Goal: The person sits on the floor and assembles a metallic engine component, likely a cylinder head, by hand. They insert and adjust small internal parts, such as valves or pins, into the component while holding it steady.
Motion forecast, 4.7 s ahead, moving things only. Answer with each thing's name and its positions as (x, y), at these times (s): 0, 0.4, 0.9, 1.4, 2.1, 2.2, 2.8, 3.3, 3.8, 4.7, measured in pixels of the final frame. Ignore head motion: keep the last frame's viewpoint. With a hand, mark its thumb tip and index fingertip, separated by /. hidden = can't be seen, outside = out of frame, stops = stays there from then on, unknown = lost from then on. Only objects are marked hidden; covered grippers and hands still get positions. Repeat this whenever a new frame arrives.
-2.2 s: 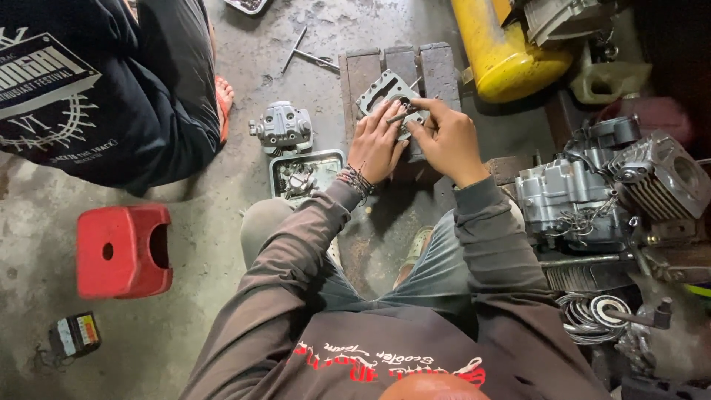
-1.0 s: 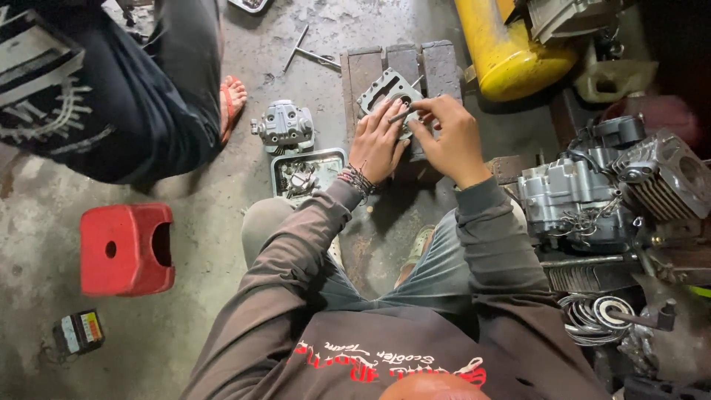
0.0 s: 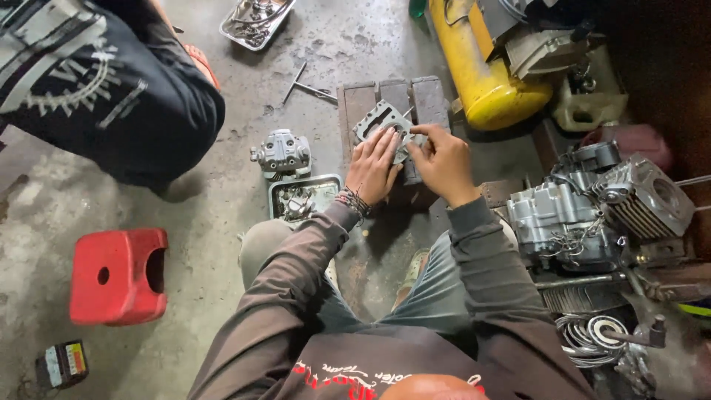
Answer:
right hand: (407, 147)/(411, 134) (402, 149)/(405, 132) (405, 150)/(406, 131) (400, 154)/(402, 124) (399, 154)/(401, 133) (399, 155)/(401, 133) (400, 154)/(402, 138) (403, 154)/(413, 152) (395, 159)/(404, 155) (396, 154)/(400, 128)

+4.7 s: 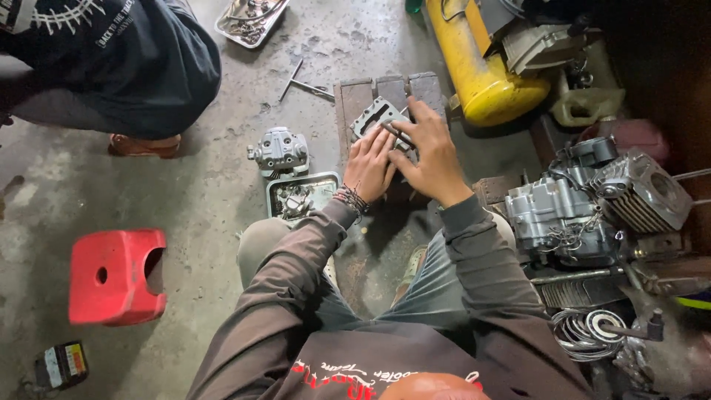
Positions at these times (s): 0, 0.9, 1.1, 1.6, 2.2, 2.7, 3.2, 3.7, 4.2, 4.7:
right hand: (391, 150)/(394, 124) (399, 148)/(402, 126) (399, 143)/(408, 119) (400, 146)/(404, 131) (396, 143)/(400, 120) (393, 154)/(399, 114) (389, 154)/(394, 114) (385, 153)/(393, 114) (386, 155)/(389, 120) (391, 149)/(390, 133)

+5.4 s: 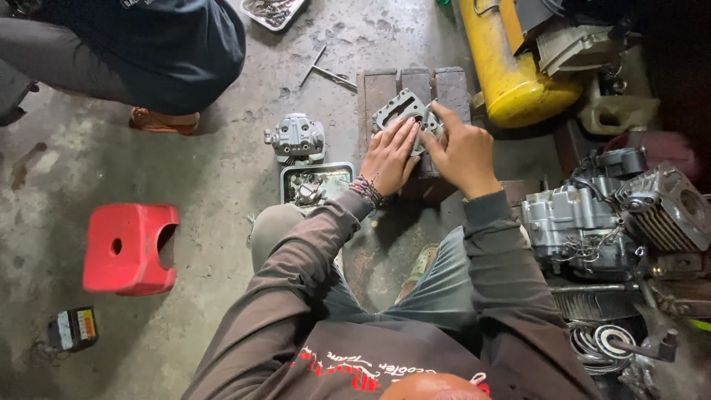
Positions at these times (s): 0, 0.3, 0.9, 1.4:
right hand: (423, 136)/(434, 105) (411, 137)/(412, 97) (433, 128)/(427, 118) (427, 128)/(426, 115)

